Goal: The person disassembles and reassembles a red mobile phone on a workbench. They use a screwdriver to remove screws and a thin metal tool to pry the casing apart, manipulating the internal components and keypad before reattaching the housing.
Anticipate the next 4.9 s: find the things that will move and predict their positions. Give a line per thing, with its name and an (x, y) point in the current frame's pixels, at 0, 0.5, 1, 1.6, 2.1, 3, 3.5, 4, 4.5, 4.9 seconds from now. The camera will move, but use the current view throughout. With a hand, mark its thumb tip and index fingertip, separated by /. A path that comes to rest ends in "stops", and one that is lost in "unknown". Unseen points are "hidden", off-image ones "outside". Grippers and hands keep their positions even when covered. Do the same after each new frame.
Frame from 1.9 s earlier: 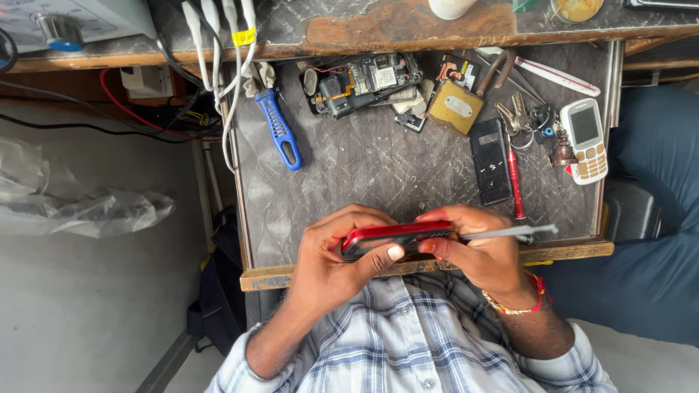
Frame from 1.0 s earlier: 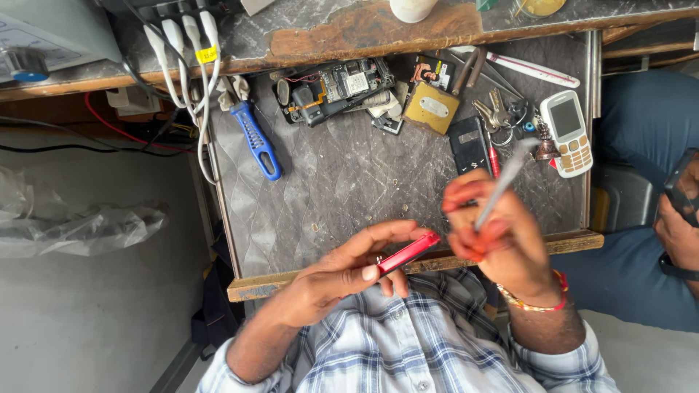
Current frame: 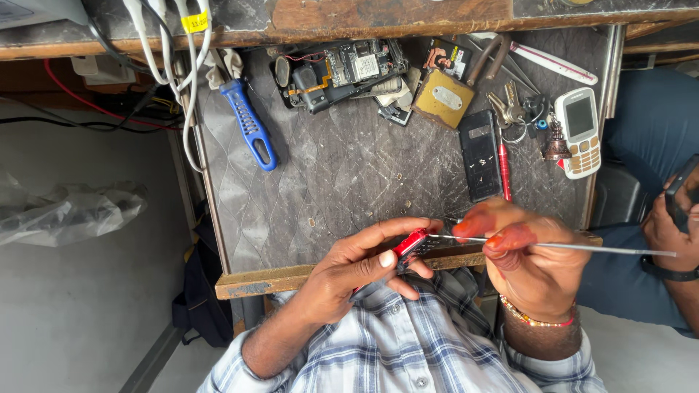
red mobile phone: (402, 250) (393, 249) (393, 249) (398, 246) (404, 243) (403, 244) (400, 250) (397, 251) (383, 243) (389, 236)
thin metal pry tool: (552, 245) (551, 222) (549, 265) (543, 244) (528, 239) (568, 273) (562, 283) (549, 293) (484, 292) (495, 295)
left hand: (394, 251)/(426, 222) (389, 243)/(420, 215) (385, 239)/(417, 217) (386, 242)/(415, 221) (394, 246)/(417, 224) (366, 259)/(410, 235) (373, 263)/(407, 239) (366, 271)/(407, 239) (357, 260)/(399, 233) (383, 271)/(391, 223)
right hand: (498, 261)/(495, 248) (499, 240)/(490, 227) (482, 250)/(482, 237) (469, 231)/(465, 224) (467, 231)/(461, 228) (499, 264)/(497, 244) (492, 274)/(486, 256) (468, 275)/(477, 258) (434, 249)/(447, 245) (446, 253)/(462, 245)

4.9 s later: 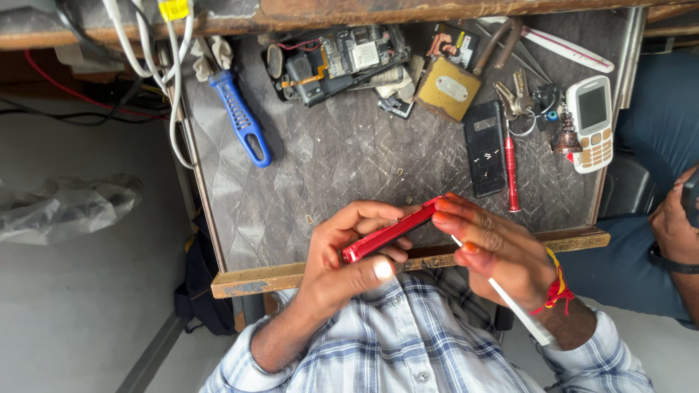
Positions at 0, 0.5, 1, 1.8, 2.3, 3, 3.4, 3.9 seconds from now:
red mobile phone: (391, 230) (381, 216) (375, 224) (368, 221) (364, 211) (370, 232) (377, 221) (378, 226)
thin metal pry tool: (502, 293) (493, 318) (534, 275) (533, 252) (465, 288) (512, 287) (521, 268) (419, 263)
left hand: (385, 267)/(394, 215) (387, 228)/(380, 219) (400, 241)/(375, 207) (397, 233)/(374, 198) (392, 224)/(364, 194) (405, 239)/(387, 212) (411, 233)/(389, 186) (407, 230)/(384, 189)
right hand: (451, 247)/(468, 241) (449, 262)/(459, 258) (465, 257)/(478, 239) (454, 237)/(460, 219) (419, 248)/(436, 241) (439, 259)/(460, 246) (436, 236)/(447, 227) (414, 258)/(429, 259)

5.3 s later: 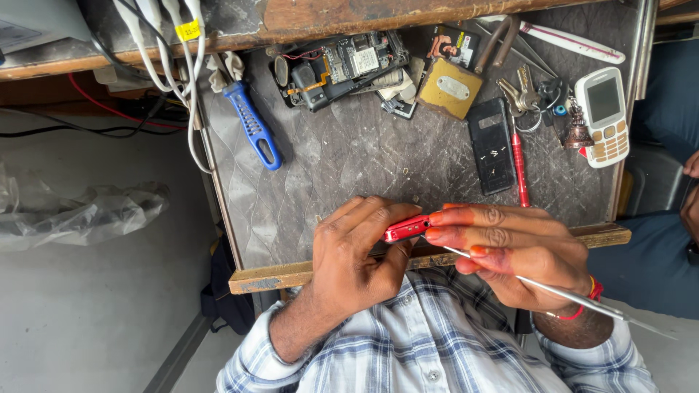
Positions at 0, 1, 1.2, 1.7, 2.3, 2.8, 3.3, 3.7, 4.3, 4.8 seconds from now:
red mobile phone: (407, 229) (417, 212) (419, 214) (427, 213) (427, 225) (425, 214) (411, 209) (424, 209) (416, 207) (424, 209)
thin metal pry tool: (552, 289) (484, 304) (550, 255) (497, 318) (525, 282) (577, 228) (541, 260) (533, 228) (536, 269) (463, 260)
left hand: (400, 245)/(414, 211) (432, 224)/(418, 203) (428, 229)/(425, 194) (427, 231)/(426, 189) (431, 234)/(436, 195) (422, 231)/(420, 189) (403, 223)/(417, 193) (407, 225)/(418, 184) (399, 214)/(413, 184) (400, 226)/(436, 165)
right hand: (455, 255)/(489, 248) (457, 247)/(454, 225) (468, 236)/(485, 224) (462, 270)/(460, 248) (465, 250)/(493, 237) (490, 227)/(511, 217) (473, 233)/(493, 219) (461, 210)/(475, 204) (471, 236)/(493, 229) (439, 228)/(439, 196)

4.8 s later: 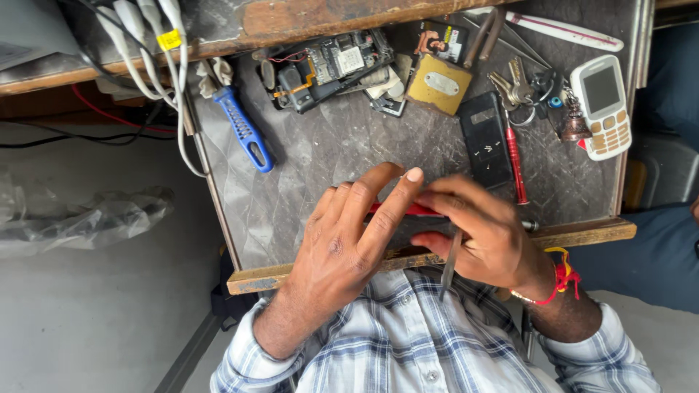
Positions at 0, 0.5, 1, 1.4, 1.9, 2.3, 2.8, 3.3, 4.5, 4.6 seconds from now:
red mobile phone: (408, 211) (378, 218) (372, 219) (359, 216) (360, 212) (360, 214) (352, 213) (359, 211) (379, 201) (382, 201)
thin metal pry tool: (451, 260) (455, 259) (481, 258) (451, 276) (440, 287) (468, 205) (437, 257) (444, 237) (399, 285) (403, 285)
left hand: (385, 228)/(412, 168) (323, 219)/(354, 205) (301, 199)/(331, 215) (300, 197)/(330, 213) (312, 196)/(336, 211) (318, 195)/(342, 207) (323, 197)/(345, 209) (333, 190)/(357, 201) (333, 207)/(351, 210) (339, 207)/(349, 209)
right hand: (427, 228)/(425, 196) (409, 239)/(411, 199) (442, 257)/(440, 237) (401, 255)/(404, 238) (396, 250)/(400, 239) (410, 214)/(404, 205) (389, 243)/(390, 225) (379, 216)/(373, 207) (374, 230)/(380, 195) (375, 228)/(383, 199)

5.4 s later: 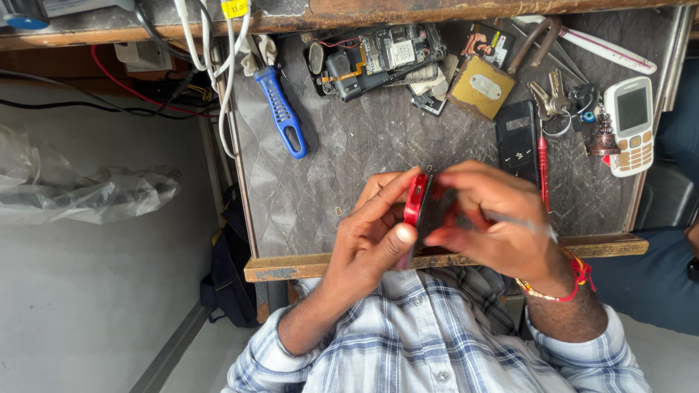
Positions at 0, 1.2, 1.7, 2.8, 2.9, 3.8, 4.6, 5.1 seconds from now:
red mobile phone: (416, 207) (433, 228) (428, 222) (402, 239) (402, 239) (404, 228) (395, 249) (396, 247)
thin metal pry tool: (513, 222) (573, 169) (565, 199) (531, 218) (526, 215) (492, 271) (503, 250) (502, 245)
left hand: (414, 229)/(423, 176) (415, 227)/(449, 205) (413, 213)/(450, 203) (416, 201)/(440, 225) (417, 199)/(441, 226) (413, 193)/(441, 204) (421, 209)/(450, 201) (418, 202)/(446, 205)
right hand: (433, 240)/(444, 184) (495, 206)/(484, 195) (496, 214)/(489, 200) (449, 231)/(447, 212) (447, 230)/(443, 211) (455, 255)/(451, 241) (439, 257)/(434, 243) (432, 259)/(424, 238)

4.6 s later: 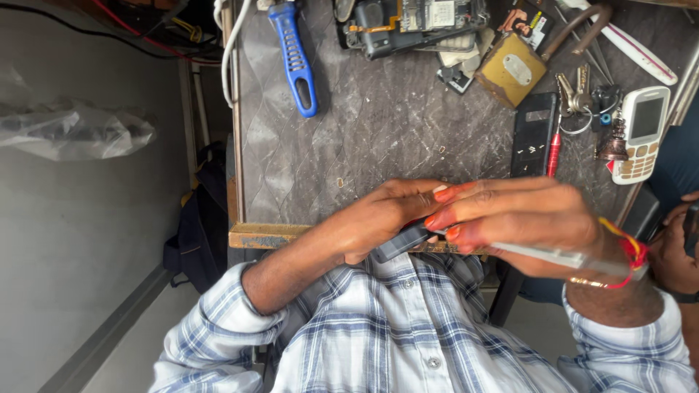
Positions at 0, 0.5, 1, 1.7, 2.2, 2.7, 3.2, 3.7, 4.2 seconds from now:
red mobile phone: (404, 237) (404, 235) (410, 230) (422, 224) (405, 177) (423, 190) (406, 178) (403, 178) (415, 186)
thin metal pry tool: (535, 252) (535, 247) (458, 151) (531, 159) (532, 311) (469, 195) (533, 171) (531, 170) outside
black phone front cover with keypad: (404, 240) (404, 238) (414, 235) (426, 227) (412, 174) (434, 188) (501, 180) (488, 185) outside
left hand: (442, 200)/(469, 198) (437, 193)/(463, 202) (441, 195)/(459, 201) (447, 184)/(471, 185) (373, 133)/(393, 118) (422, 174)/(414, 134) (367, 152)/(389, 116) (359, 152)/(381, 116) (371, 156)/(397, 119)
right hand: (460, 250)/(462, 235) (453, 252)/(451, 228) (432, 197)/(424, 189) (473, 197)/(470, 189) (490, 288)/(501, 275) (433, 236)/(446, 189) (529, 226)/(483, 191) (502, 213)/(482, 195) outside

